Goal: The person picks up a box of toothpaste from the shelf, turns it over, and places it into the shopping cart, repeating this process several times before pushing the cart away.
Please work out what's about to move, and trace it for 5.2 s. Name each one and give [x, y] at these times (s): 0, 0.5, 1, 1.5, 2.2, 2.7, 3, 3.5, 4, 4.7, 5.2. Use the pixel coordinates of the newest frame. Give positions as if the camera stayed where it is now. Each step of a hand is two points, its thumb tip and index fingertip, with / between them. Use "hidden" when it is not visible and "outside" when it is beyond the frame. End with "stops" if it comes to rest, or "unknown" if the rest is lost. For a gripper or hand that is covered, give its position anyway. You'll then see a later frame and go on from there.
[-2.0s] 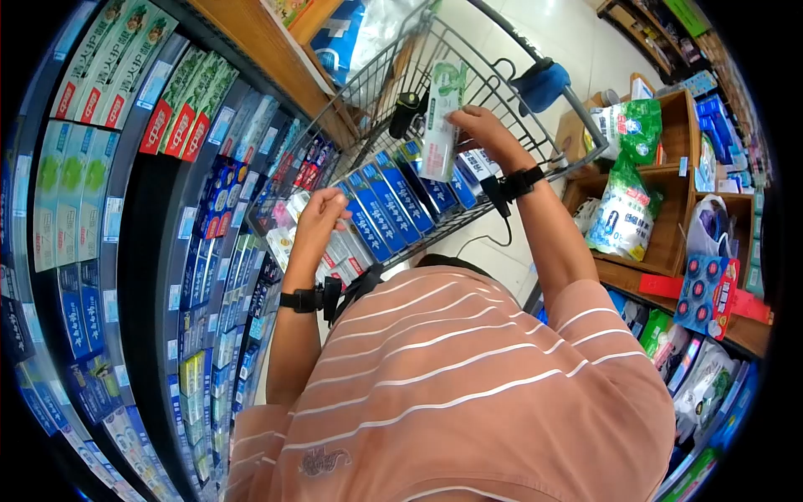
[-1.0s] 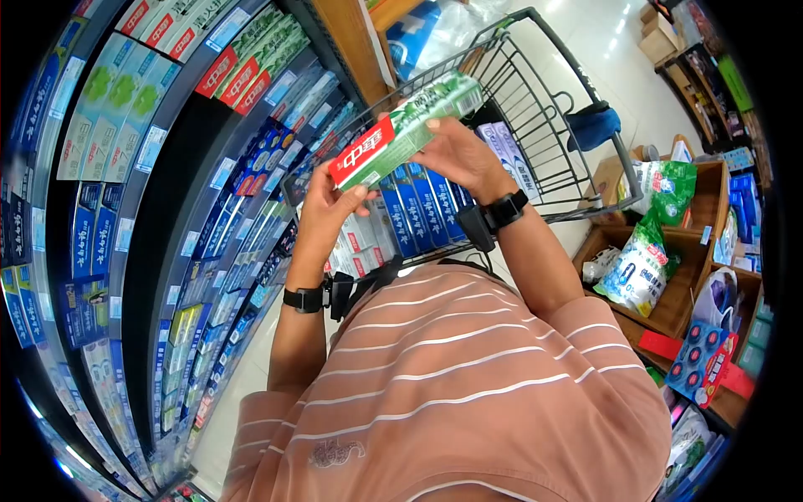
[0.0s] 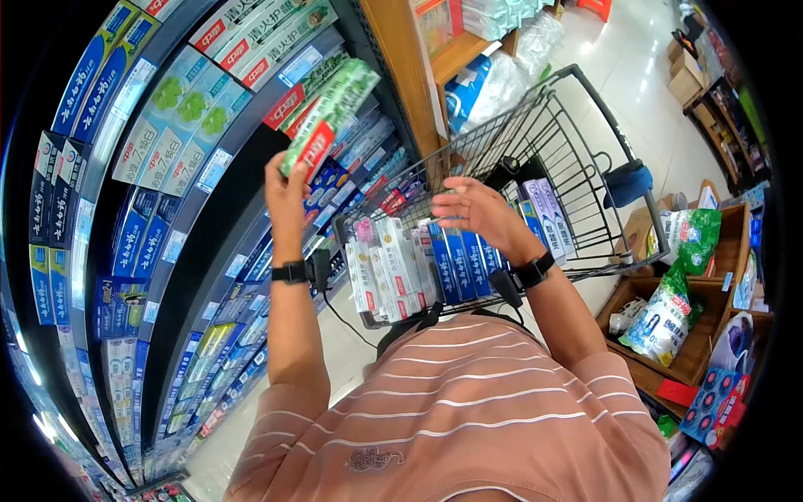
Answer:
green and red toothpaste box: [329, 119] [310, 99] [311, 98] [310, 94] [310, 93] [311, 93] [311, 92] [314, 90] [303, 98] stops
left hand: [302, 163]/[294, 154] [281, 125]/[272, 121] [282, 118]/[275, 125] [281, 117]/[273, 122] [278, 119]/[273, 119] [276, 121]/[271, 121] [279, 120]/[273, 119] [286, 107]/[270, 114] [280, 104]/[277, 114] [283, 102]/[279, 106] [365, 229]/[348, 225]
right hand: [463, 186]/[448, 184] [473, 198]/[461, 198] [473, 207]/[462, 204] [477, 210]/[466, 207] [475, 213]/[465, 211] [479, 215]/[471, 213] [479, 217]/[471, 215] [481, 217]/[472, 216] [485, 215]/[478, 220] [537, 217]/[530, 217] [537, 233]/[533, 234]

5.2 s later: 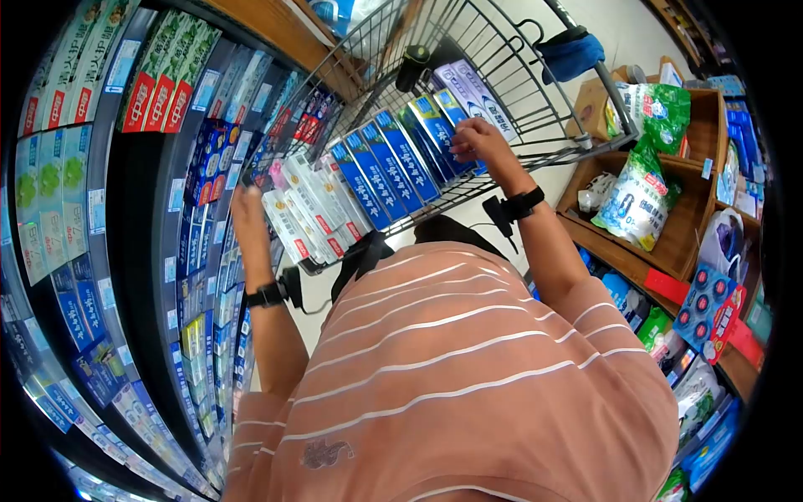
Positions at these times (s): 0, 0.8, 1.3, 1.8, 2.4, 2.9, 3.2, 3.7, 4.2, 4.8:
left hand: [253, 189]/[241, 188] [298, 262]/[292, 251] [263, 275]/[250, 257] [243, 263]/[223, 243] [257, 261]/[240, 242] [267, 274]/[253, 255] [270, 270]/[257, 253] [280, 203]/[258, 180] [306, 162]/[287, 140] [318, 189]/[304, 169]
right hand: [459, 129]/[456, 130] [393, 201]/[396, 197] [339, 228]/[344, 219] [349, 242]/[355, 235] [352, 236]/[358, 230] [353, 251]/[358, 246] [354, 252]/[360, 247] [382, 246]/[382, 242] [416, 232]/[417, 229] [423, 216]/[424, 216]

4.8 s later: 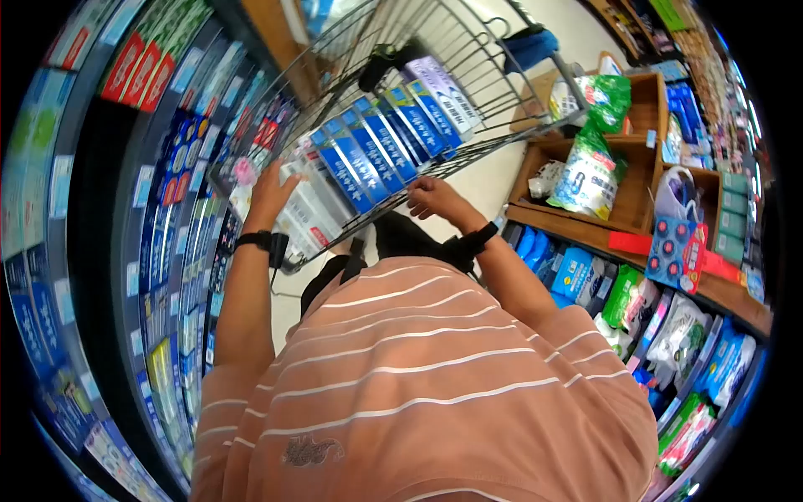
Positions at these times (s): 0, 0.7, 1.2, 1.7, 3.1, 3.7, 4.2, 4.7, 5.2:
white toothpaste box with red logo: hidden [311, 198] [312, 196] [313, 196] [214, 235] [213, 243] [215, 242] [211, 245] [212, 248]
left hand: [297, 176]/[280, 159] [240, 241]/[226, 234] [252, 274]/[240, 266] [254, 278]/[243, 269] [193, 284]/[192, 257] [192, 287]/[191, 262] stops
right hand: [410, 192]/[409, 194] [333, 213]/[334, 204] [316, 218]/[323, 216] [316, 221]/[326, 221] [240, 209]/[239, 204] [240, 217]/[236, 201] [245, 218]/[241, 204] [240, 223]/[236, 212] [243, 225]/[237, 210]

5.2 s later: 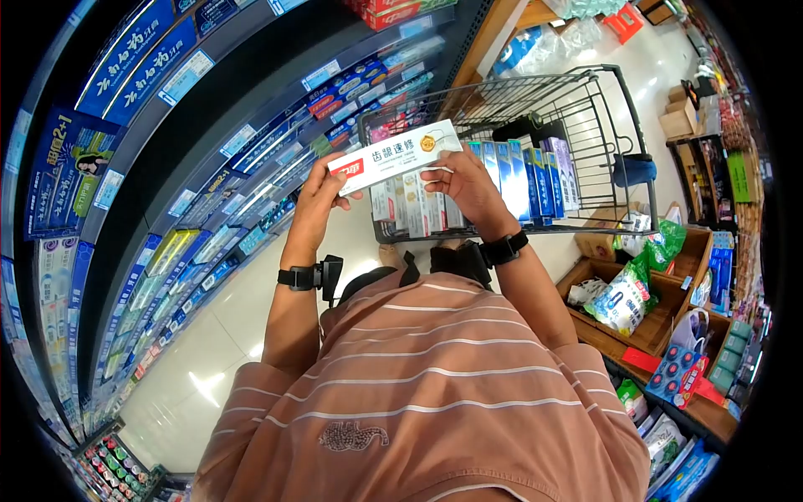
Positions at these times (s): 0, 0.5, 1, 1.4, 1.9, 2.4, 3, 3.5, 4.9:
white toothpaste box with red logo: [394, 157] [395, 156] [393, 156] [393, 152] [388, 139] [390, 142] [387, 145] [379, 144] [385, 151]
left hand: [341, 173]/[347, 158] [340, 173]/[345, 157] [339, 172]/[343, 155] [330, 166]/[333, 146] [316, 167]/[313, 135] [313, 163]/[316, 135] [291, 150]/[329, 151] [285, 151]/[324, 157] [301, 152]/[333, 167]
right hand: [448, 156]/[438, 145] [449, 157]/[438, 140] [447, 156]/[437, 138] [452, 157]/[439, 136] [456, 147]/[446, 123] [459, 143]/[443, 123] [472, 126]/[431, 137] [457, 144]/[428, 136] [454, 152]/[430, 145]

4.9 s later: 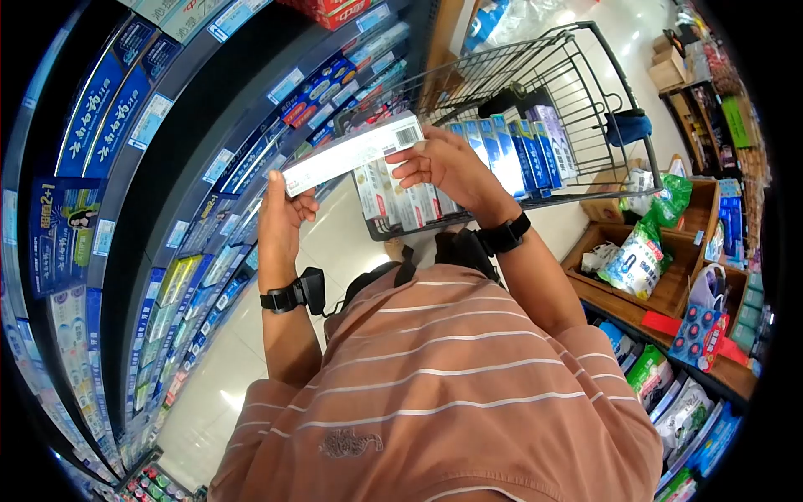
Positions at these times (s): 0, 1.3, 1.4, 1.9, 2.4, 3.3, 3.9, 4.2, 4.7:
white toothpaste box with red logo: [351, 153] [369, 147] [369, 147] [367, 147] [360, 141] [331, 143] [339, 156] [356, 154] [275, 63]
left hand: [269, 171]/[306, 177] [292, 161]/[323, 171] [292, 161]/[323, 170] [291, 160]/[323, 172] [280, 158]/[315, 166] [256, 169]/[270, 153] [291, 195]/[287, 163] [317, 190]/[314, 166] [256, 94]/[244, 89]
right hand: [420, 142]/[397, 138] [429, 132]/[414, 134] [428, 133]/[413, 134] [429, 131]/[411, 134] [428, 126]/[408, 126] [406, 117]/[386, 112] [405, 141]/[379, 112] [422, 136]/[396, 108] [483, 169]/[471, 156]

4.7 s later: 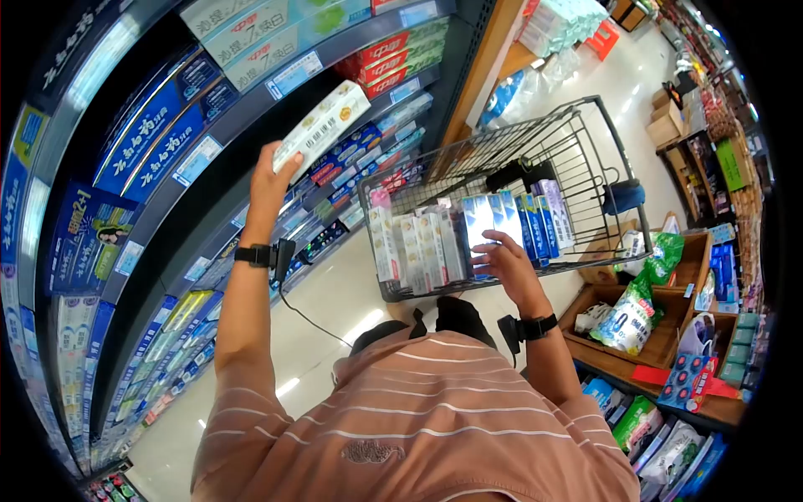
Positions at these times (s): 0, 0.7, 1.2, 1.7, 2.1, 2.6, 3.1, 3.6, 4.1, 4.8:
white toothpaste box with red logo: [321, 129] [327, 115] stops
white toothpaste box with red logo: [409, 255] [409, 255] [409, 255] [409, 255] [409, 255] [409, 255] [409, 248] [415, 254] [447, 297] [430, 254]
left hand: [300, 157]/[288, 147] [292, 126]/[286, 125] [291, 125]/[286, 128] [292, 127]/[285, 127] [291, 124]/[284, 126] [359, 194]/[349, 191] [430, 269]/[405, 261] [412, 268]/[412, 274] [426, 319]/[431, 310] [362, 267]/[390, 258]
right hand: [494, 248]/[483, 235] [448, 284]/[449, 278] [446, 284]/[449, 277] [446, 285]/[449, 277] [446, 285]/[450, 278] [448, 280]/[450, 275] [477, 291]/[478, 286] [504, 276]/[496, 268] [506, 262]/[479, 246] [501, 231]/[473, 247]

